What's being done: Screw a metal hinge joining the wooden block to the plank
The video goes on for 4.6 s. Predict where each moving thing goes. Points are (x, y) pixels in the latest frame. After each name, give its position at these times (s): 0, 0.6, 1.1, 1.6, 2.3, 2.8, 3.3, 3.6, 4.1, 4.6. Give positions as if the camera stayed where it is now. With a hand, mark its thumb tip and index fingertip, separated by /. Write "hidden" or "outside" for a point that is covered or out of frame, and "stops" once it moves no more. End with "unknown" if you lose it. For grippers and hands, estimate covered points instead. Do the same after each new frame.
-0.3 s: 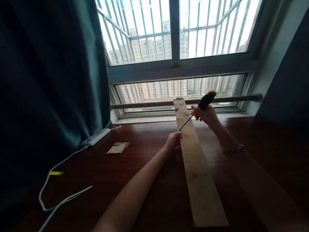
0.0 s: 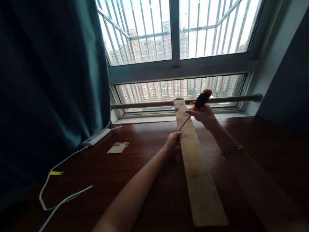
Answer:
right hand: (186, 111)/(190, 106) (184, 114)/(190, 111) (193, 106)/(200, 104) (192, 108)/(198, 99) (192, 106)/(203, 95) (188, 109)/(197, 96) (190, 110)/(195, 101) (187, 110)/(195, 99) (187, 111)/(191, 101) (187, 108)/(196, 106)

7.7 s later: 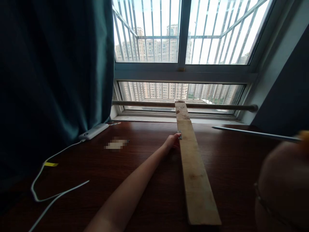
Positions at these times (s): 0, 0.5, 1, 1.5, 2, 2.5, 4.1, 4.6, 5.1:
black and orange screwdriver: hidden (206, 120) (195, 116) (196, 115) (198, 114) (195, 113) (198, 114) stops

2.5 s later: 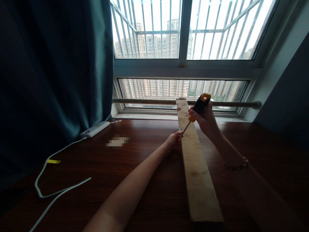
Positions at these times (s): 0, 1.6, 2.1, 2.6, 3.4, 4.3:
black and orange screwdriver: (197, 110) (203, 110) (206, 110) (203, 109) (202, 108) (215, 104)
right hand: (191, 113)/(199, 105) (194, 116)/(197, 111) (195, 118)/(197, 112) (193, 112)/(202, 110) (192, 113)/(200, 109) (201, 107)/(206, 104)

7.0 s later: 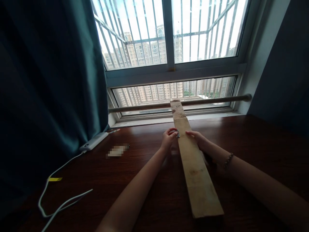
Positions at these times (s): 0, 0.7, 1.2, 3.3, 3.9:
left hand: (178, 133)/(177, 130) (178, 132)/(177, 130) (179, 132)/(177, 129) (179, 131)/(177, 130) (172, 123)/(170, 120)
right hand: (187, 133)/(184, 134) (184, 133)/(180, 135) (183, 134)/(181, 134) (179, 134)/(181, 129) (179, 134)/(181, 129)

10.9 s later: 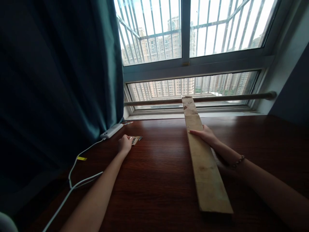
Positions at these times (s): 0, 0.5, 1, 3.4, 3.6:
left hand: (134, 137)/(131, 138) (146, 140)/(148, 138) (145, 141)/(146, 138) (144, 139)/(145, 139) (151, 139)/(153, 137)

